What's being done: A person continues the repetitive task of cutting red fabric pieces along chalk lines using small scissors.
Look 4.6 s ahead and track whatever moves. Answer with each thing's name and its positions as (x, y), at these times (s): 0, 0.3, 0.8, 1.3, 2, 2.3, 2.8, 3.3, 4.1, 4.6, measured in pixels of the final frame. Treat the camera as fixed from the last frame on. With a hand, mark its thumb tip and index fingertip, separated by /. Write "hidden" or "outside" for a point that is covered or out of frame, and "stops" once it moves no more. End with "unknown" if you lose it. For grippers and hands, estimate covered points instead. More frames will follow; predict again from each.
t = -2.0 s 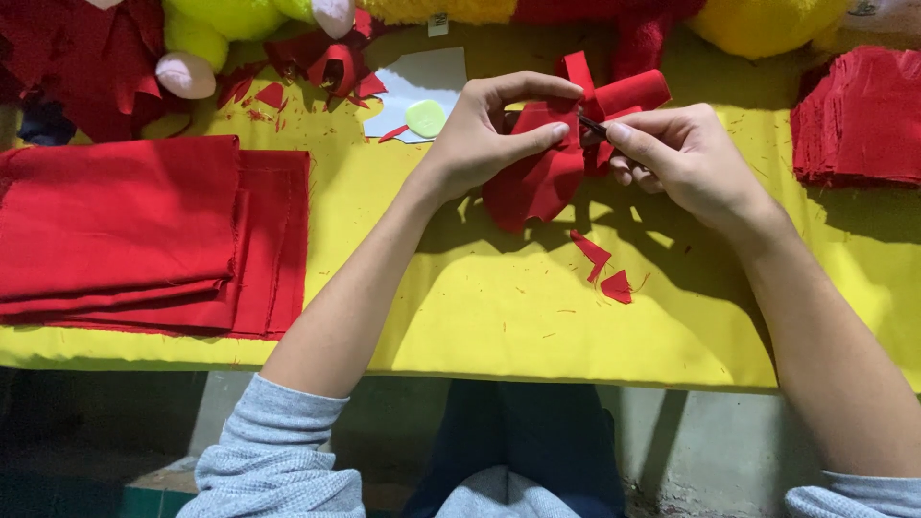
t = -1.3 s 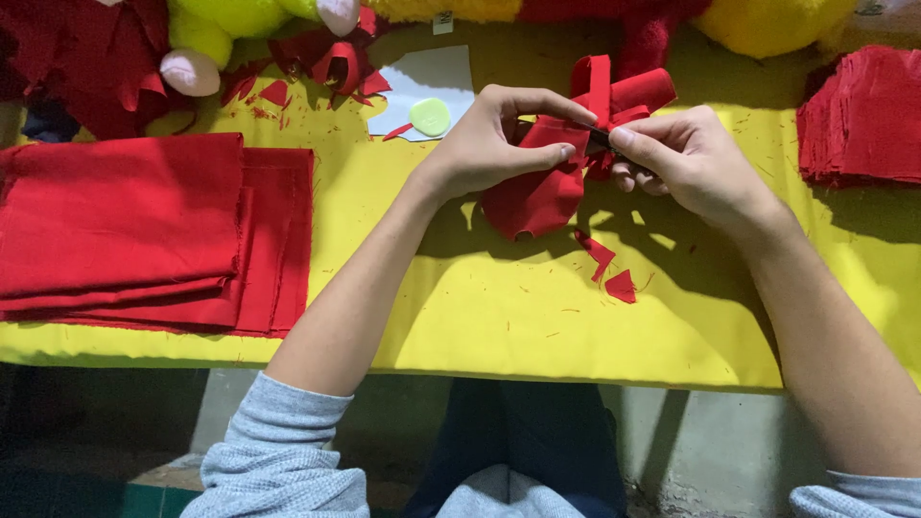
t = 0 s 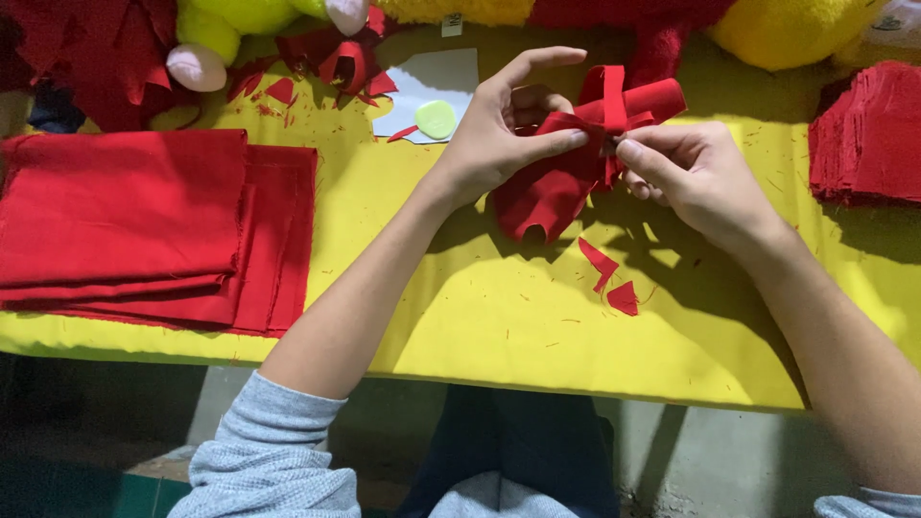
red and green thread snips: (614, 145) (618, 154) (638, 155) (678, 113) (660, 127) (682, 115) (615, 126) (638, 112) (653, 143) (645, 148)
red fabric square: (548, 184) (558, 154) (557, 198) (581, 123) (577, 117) (587, 111) (568, 96) (571, 92) (582, 118) (578, 109)
left hand: (585, 139)/(584, 62) (571, 100)/(563, 43) (598, 164)/(602, 58) (595, 134)/(549, 31) (593, 121)/(596, 49) (571, 103)/(587, 92) (567, 82)/(560, 74) (562, 93)/(578, 88) (594, 110)/(577, 85) (587, 105)/(584, 81)
right hand: (619, 148)/(610, 166) (611, 169)/(607, 164) (610, 159)/(612, 154) (643, 110)/(642, 124) (629, 126)/(629, 133) (655, 107)/(688, 27) (609, 145)/(589, 153) (629, 125)/(611, 147) (659, 119)/(637, 163) (653, 124)/(639, 178)

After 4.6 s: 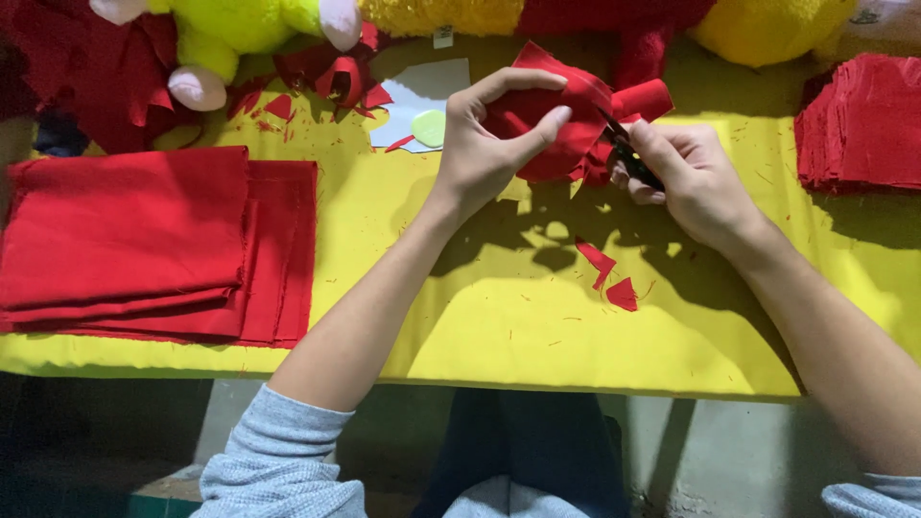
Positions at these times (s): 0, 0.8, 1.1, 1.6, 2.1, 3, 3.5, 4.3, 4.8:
red and green thread snips: (627, 150) (626, 144) (618, 134) (619, 138) (614, 130) stops
left hand: (567, 110)/(563, 87) (567, 117)/(560, 86) (566, 116)/(560, 81) (568, 117)/(563, 78) (581, 115)/(562, 75) (577, 109)/(559, 69) (582, 112)/(564, 72) (590, 123)/(573, 73) (595, 125)/(565, 54)
right hand: (633, 126)/(624, 179) (630, 130)/(637, 184) (629, 133)/(646, 185) (625, 133)/(643, 183) (627, 129)/(656, 180) (622, 133)/(598, 156) (624, 128)/(641, 182) (627, 130)/(650, 185) (624, 130)/(635, 183)

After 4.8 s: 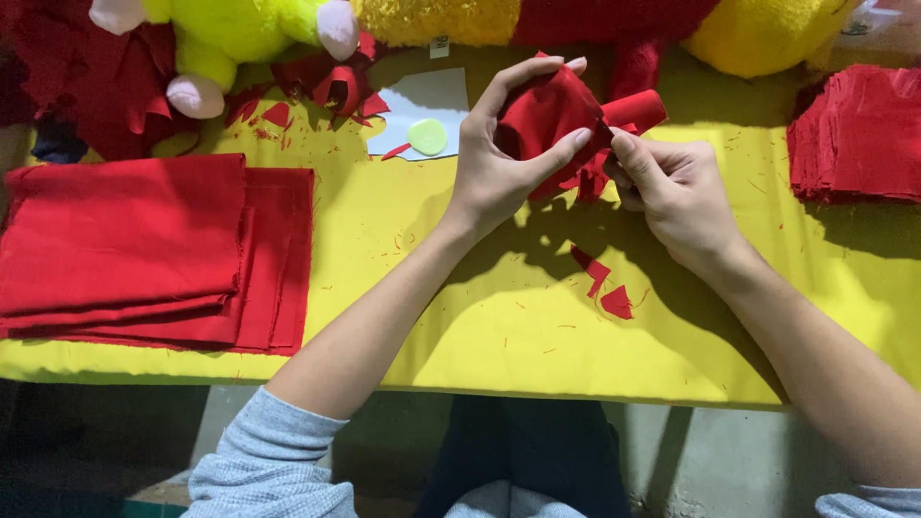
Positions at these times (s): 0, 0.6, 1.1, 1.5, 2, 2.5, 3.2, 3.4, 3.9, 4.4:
red fabric square: (551, 118) (553, 119) (553, 121) (556, 127) (560, 133) (566, 136) (569, 144) (565, 144) (566, 151) (566, 156)
left hand: (590, 135)/(560, 64) (592, 138)/(563, 66) (591, 140)/(564, 65) (597, 149)/(573, 73) (603, 153)/(580, 77) (608, 161)/(588, 81) (578, 125)/(562, 83) (567, 117)/(567, 111) (568, 116)/(575, 124) (572, 124)/(579, 128)
right hand: (619, 139)/(631, 192) (618, 139)/(638, 194) (616, 138)/(620, 187) (617, 136)/(636, 193) (619, 135)/(620, 185) (621, 132)/(631, 186) (615, 135)/(608, 179) (614, 138)/(585, 146) (612, 137)/(582, 152) (610, 139)/(583, 140)

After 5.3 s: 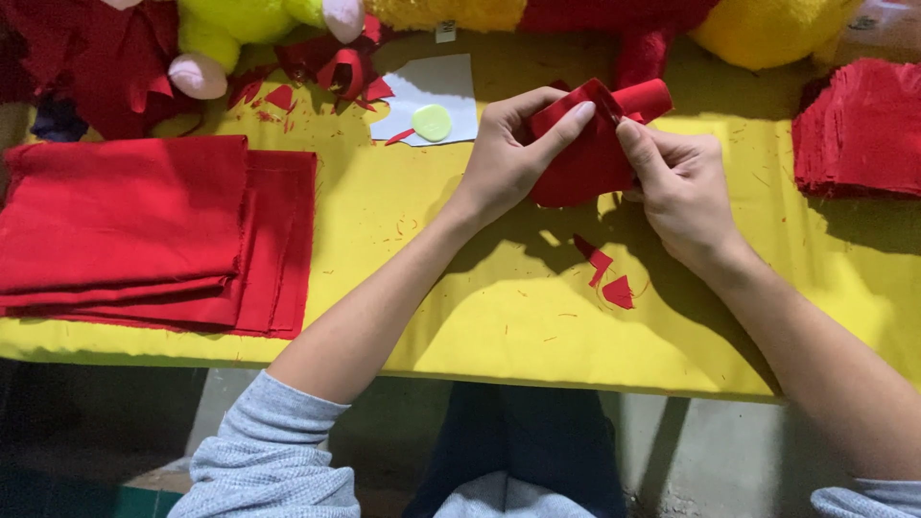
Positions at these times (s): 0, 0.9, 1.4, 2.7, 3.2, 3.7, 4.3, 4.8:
red fabric square: (583, 150) (584, 160) (587, 166) (583, 165) (582, 167) (581, 170) (581, 155) (738, 87)
left hand: (586, 112)/(592, 119) (593, 119)/(601, 121) (599, 126)/(608, 124) (592, 117)/(604, 114) (592, 118)/(603, 110) (595, 123)/(604, 111) (580, 109)/(592, 103) (660, 110)/(673, 97)
right hand: (624, 128)/(595, 136) (625, 127)/(622, 182) (625, 126)/(625, 178) (615, 129)/(593, 141) (615, 131)/(595, 130) (615, 130)/(594, 122) (637, 115)/(635, 77) (801, 74)/(796, 67)

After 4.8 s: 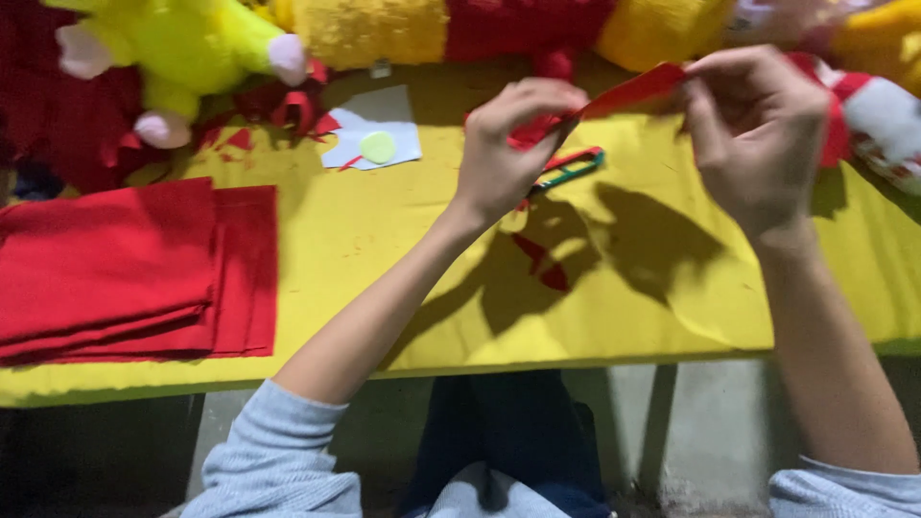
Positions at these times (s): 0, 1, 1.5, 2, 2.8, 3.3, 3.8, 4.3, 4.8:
red fabric square: (612, 101) (758, 55) (756, 67) (744, 65) stops
red fabric square: (535, 121) (535, 121) (535, 121) (535, 121) (494, 72) (489, 43) (481, 42) (483, 56) (477, 53)
left hand: (577, 120)/(583, 109) (711, 48)/(710, 24) (721, 59)/(731, 44) (726, 71)/(727, 48) (493, 94)/(496, 90) (480, 62)/(503, 54) (461, 52)/(464, 38) (464, 62)/(461, 22) (445, 39)/outside
right hand: (691, 78)/(686, 72) (759, 95)/(758, 95) (732, 127)/(750, 119) (722, 121)/(740, 115) (517, 74)/(540, 75) (575, 61)/(581, 77) (575, 36)/(565, 53) (565, 35)/(565, 30) (543, 57)/(541, 34)

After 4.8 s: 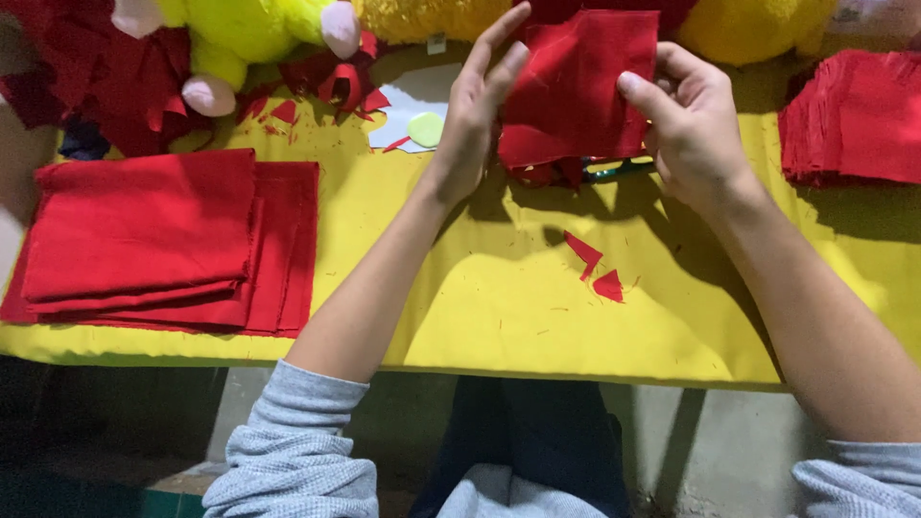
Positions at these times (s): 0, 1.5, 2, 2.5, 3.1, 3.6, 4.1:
red and green thread snips: (616, 168) (681, 59) (629, 87) (669, 89) (678, 89) (635, 96) (679, 72)
red fabric square: (578, 89) (523, 98) (537, 112) (577, 118) (549, 99) (539, 97) (577, 139)
left hand: (521, 57)/(525, 5) (511, 81)/(494, 27) (525, 104)/(506, 26) (495, 68)/(471, 27) (526, 86)/(501, 30) (519, 91)/(495, 83) (571, 130)/(563, 43)
right hand: (621, 79)/(620, 53) (664, 69)/(665, 74) (597, 95)/(588, 96) (643, 124)/(648, 134) (659, 62)/(670, 79) (592, 110)/(591, 130) (615, 88)/(609, 99)

